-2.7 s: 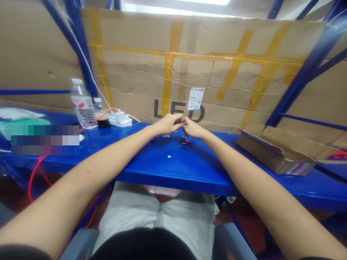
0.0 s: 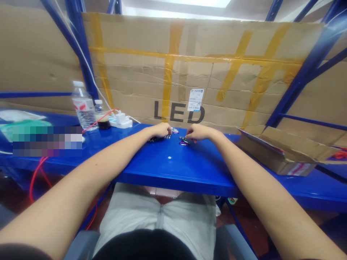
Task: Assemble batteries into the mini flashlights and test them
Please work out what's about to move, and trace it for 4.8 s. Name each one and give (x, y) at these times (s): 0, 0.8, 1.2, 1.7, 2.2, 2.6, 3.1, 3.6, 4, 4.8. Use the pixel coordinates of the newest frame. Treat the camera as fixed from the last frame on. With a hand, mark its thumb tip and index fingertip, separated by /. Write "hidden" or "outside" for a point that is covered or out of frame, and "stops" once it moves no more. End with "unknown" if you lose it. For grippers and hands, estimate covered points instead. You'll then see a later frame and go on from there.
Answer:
purple mini flashlight: (175, 131) (175, 131) (171, 132) (181, 123) (182, 124) (182, 123) (181, 123) (183, 123) (182, 123) (187, 121)
left hand: (164, 134)/(172, 135) (164, 133)/(168, 134) (166, 131)/(165, 131) (181, 124)/(183, 124) (180, 125)/(181, 128) (181, 123)/(181, 128) (183, 123)/(179, 126) (181, 123)/(178, 127) (180, 123)/(179, 127) (168, 133)/(169, 136)
right hand: (186, 138)/(190, 140) (187, 138)/(190, 140) (187, 135)/(189, 138) (181, 127)/(182, 128) (184, 127)/(184, 128) (185, 124)/(182, 126) (185, 123)/(182, 125) (185, 124)/(183, 126) (184, 123)/(183, 125) (185, 123)/(186, 125)

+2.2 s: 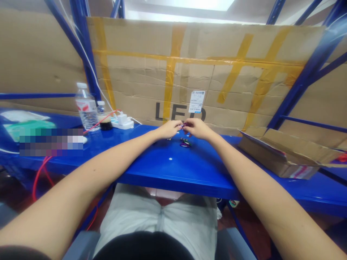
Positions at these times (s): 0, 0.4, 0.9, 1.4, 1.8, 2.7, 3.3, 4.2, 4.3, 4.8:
left hand: (182, 126)/(182, 129) (182, 125)/(182, 129) (184, 125)/(180, 128) (182, 124)/(179, 128) (181, 124)/(180, 128) (169, 134)/(170, 138) (165, 134)/(169, 136) (152, 137)/(150, 135) (151, 138)/(150, 136) (178, 129)/(180, 126)

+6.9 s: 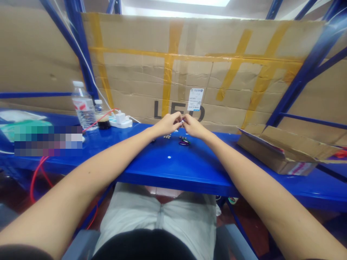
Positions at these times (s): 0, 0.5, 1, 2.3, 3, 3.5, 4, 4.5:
purple mini flashlight: (182, 121) (182, 122) (183, 122) (183, 139) stops
left hand: (180, 124)/(181, 123) (180, 126)/(182, 125) (179, 127)/(183, 125) (164, 128)/(170, 129) (162, 134)/(174, 136) (161, 131)/(171, 131) (163, 129)/(163, 131) (164, 128)/(166, 129)
right hand: (182, 122)/(180, 122) (181, 126)/(181, 125) (181, 126)/(184, 123) (185, 136)/(189, 137) (186, 135)/(191, 138) (186, 135)/(190, 138) (186, 134)/(190, 138) (184, 130)/(185, 132)

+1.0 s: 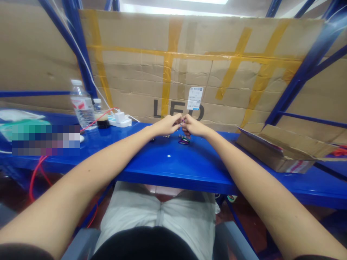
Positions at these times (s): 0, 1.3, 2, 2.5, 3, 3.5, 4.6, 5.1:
purple mini flashlight: (183, 121) (182, 138) stops
silver-pink mini flashlight: (170, 129) (170, 129) (170, 129) (170, 129) (170, 129) (168, 127) (181, 121) (186, 119)
left hand: (179, 126)/(182, 124) (163, 127)/(169, 128) (162, 133)/(174, 135) (161, 130)/(171, 130) (162, 128)/(163, 130) (164, 127)/(165, 128) (178, 121)/(177, 127) (173, 121)/(176, 122)
right hand: (180, 125)/(183, 122) (185, 135)/(189, 136) (185, 134)/(191, 137) (185, 134)/(189, 137) (185, 133)/(190, 137) (184, 129)/(185, 131) (183, 121)/(184, 126) (184, 120)/(186, 125)

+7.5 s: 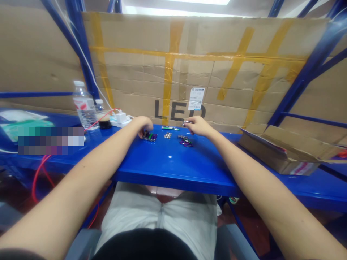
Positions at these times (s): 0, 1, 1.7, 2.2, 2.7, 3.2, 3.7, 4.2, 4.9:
left hand: (150, 134)/(147, 136) (171, 133)/(172, 135) (175, 136)/(172, 132) (173, 139)/(171, 135) (173, 134)/(174, 134) (172, 133)/(171, 134) (175, 135)/(172, 135) (166, 136)/(169, 135) (153, 143)/(158, 137)

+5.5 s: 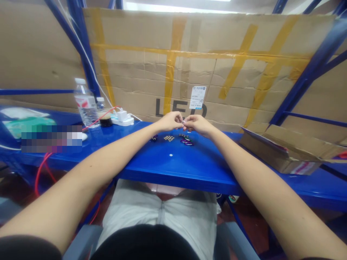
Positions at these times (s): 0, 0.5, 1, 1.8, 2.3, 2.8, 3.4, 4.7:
silver-pink mini flashlight: (184, 122) (183, 122) (183, 122) (192, 122) (187, 136) stops
green mini flashlight: (170, 127) (170, 127) (170, 127) (170, 127) (170, 127) (170, 127) (171, 128) (185, 125)
left hand: (183, 126)/(182, 122) (179, 122)/(181, 120) (181, 124)/(182, 121) (177, 128)/(181, 126) (179, 138)/(179, 134) (163, 130)/(170, 129) (166, 130)/(166, 129) (178, 125)/(178, 129)
right hand: (181, 123)/(184, 124) (182, 124)/(178, 125) (184, 123)/(179, 124) (191, 123)/(191, 126) (189, 138)/(193, 139) (190, 134)/(193, 136) (190, 131)/(193, 134) (182, 127)/(186, 129)

